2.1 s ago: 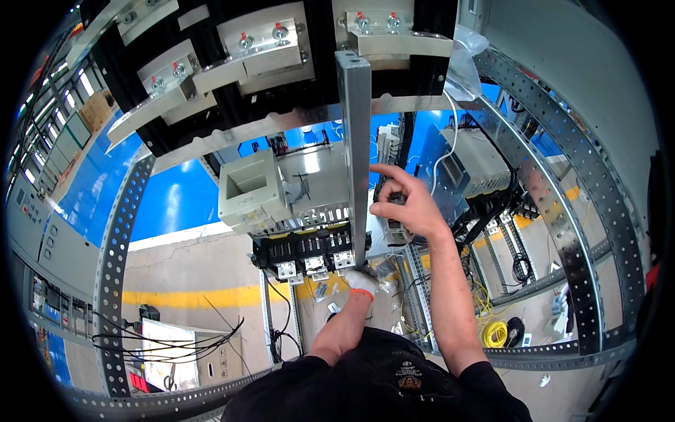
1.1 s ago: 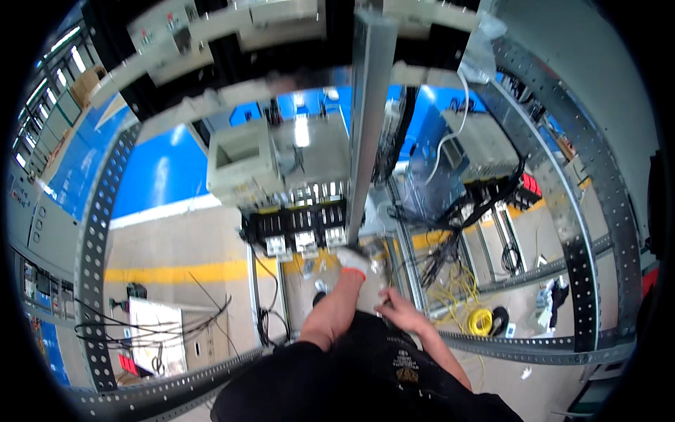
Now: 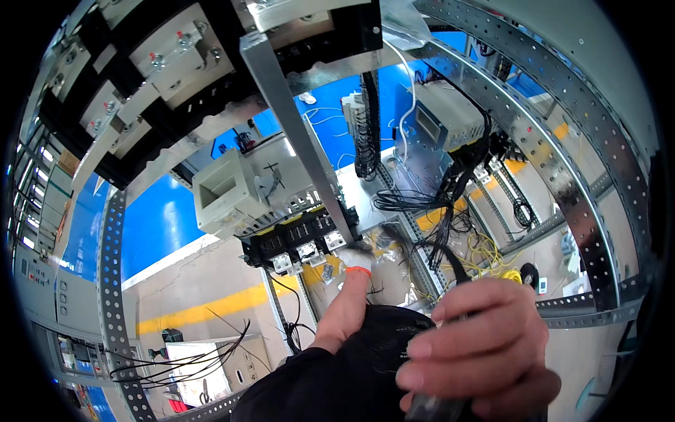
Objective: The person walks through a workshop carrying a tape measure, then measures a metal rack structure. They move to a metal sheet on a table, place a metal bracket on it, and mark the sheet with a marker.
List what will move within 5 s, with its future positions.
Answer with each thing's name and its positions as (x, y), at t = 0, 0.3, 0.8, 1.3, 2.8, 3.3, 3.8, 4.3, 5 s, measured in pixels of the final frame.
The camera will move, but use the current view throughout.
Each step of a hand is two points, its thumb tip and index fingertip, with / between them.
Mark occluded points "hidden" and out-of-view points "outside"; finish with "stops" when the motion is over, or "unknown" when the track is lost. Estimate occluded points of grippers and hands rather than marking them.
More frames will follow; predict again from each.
long grey metal bar: (298, 139) (291, 139) (293, 136) (294, 144) (329, 147) (328, 143) (329, 132) (332, 154) (332, 153)
tape measure with green-black blade: (443, 396) (470, 364) (473, 357) (473, 338) (400, 256) (398, 266) (389, 276) (374, 250) (373, 249)
right hand: (415, 402)/(478, 375) outside/(473, 417) outside/(468, 415) outside/(508, 399) (396, 276)/(396, 236) (390, 273)/(383, 249) (384, 280)/(381, 266) (369, 250)/(369, 237) (370, 247)/(372, 231)

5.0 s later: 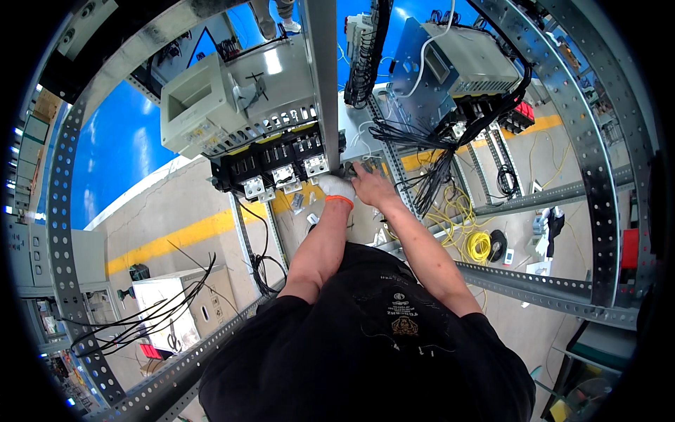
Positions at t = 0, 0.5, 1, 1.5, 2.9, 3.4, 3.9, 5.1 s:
long grey metal bar: (326, 74) (330, 74) (335, 76) (344, 48) (329, 60) (328, 62) (329, 59) (319, 64)
tape measure with green-black blade: (359, 181) (375, 186) (402, 200) (421, 182) hidden outside stops
right hand: (355, 179)/(359, 162) (368, 186)/(377, 175) (395, 197)/(396, 194) (406, 173)/(404, 168) unknown

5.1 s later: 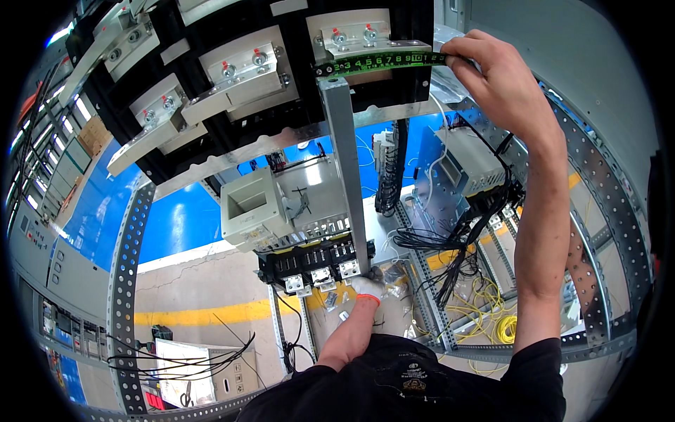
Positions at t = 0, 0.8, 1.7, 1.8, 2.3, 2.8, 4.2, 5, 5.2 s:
long grey metal bar: (349, 177) (366, 169) (438, 265) (438, 286) (414, 287) (341, 344) (311, 360) (305, 371) (307, 371)
tape measure with green-black blade: (458, 61) (501, 148) (476, 328) (473, 336) (461, 366) (445, 405) (425, 404) (417, 401) (418, 403)
left hand: (356, 270)/(360, 261) (357, 270)/(363, 260) (369, 289)/(377, 282) (364, 293)/(373, 288) (352, 321)/(354, 318) (331, 343)/(333, 339) (300, 339)/(298, 341) (288, 357)/(287, 356) (288, 356)/(288, 357)
right hand: (456, 59)/(447, 51) (495, 113)/(482, 116) (468, 342)/(466, 332) (465, 343)/(463, 343) (464, 349)/(461, 351) (449, 388)/(444, 389) (432, 388)/(426, 387) (423, 384)/(417, 385) (424, 385)/(418, 387)

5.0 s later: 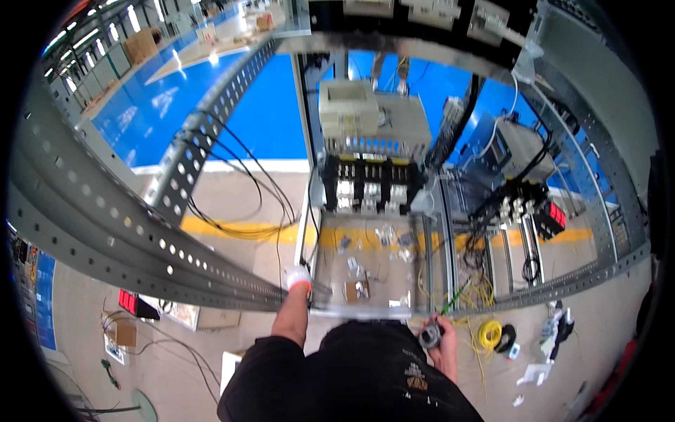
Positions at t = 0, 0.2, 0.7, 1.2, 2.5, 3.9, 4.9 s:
tape measure with green-black blade: (430, 337) (432, 338) (432, 339) (428, 333) (406, 341) (404, 337) (401, 337)
left hand: (304, 271)/(301, 272) (305, 270)/(303, 272) (305, 275)/(303, 276) (303, 275)/(301, 272) (352, 217)/(347, 194) (344, 219)/(341, 195) (343, 218)/(341, 195)
right hand: (441, 319)/(435, 319) (443, 319)/(436, 320) (441, 321)/(435, 322) (437, 316)/(430, 316) (421, 327)/(416, 325) (418, 322)/(412, 322) (417, 322)/(412, 321)

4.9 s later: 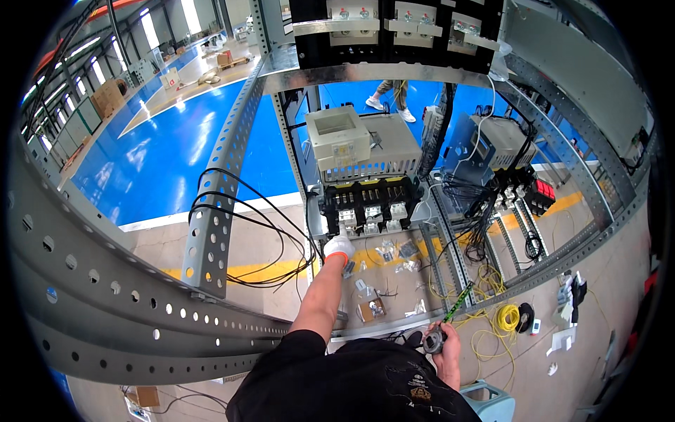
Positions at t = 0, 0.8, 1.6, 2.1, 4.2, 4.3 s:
tape measure with green-black blade: (433, 342) (437, 336) (442, 343) (464, 349) (467, 312) (467, 312)
left hand: (346, 245)/(339, 223) (448, 279)/(446, 260) (408, 247)/(410, 232) (316, 146)/(309, 135) (317, 32)/(293, 26) (318, 32)/(293, 25)
right hand: (444, 324)/(439, 324) (444, 320)/(440, 321) (439, 331)/(437, 327) (465, 336)/(464, 336) (476, 281)/(468, 286) (476, 281)/(469, 286)

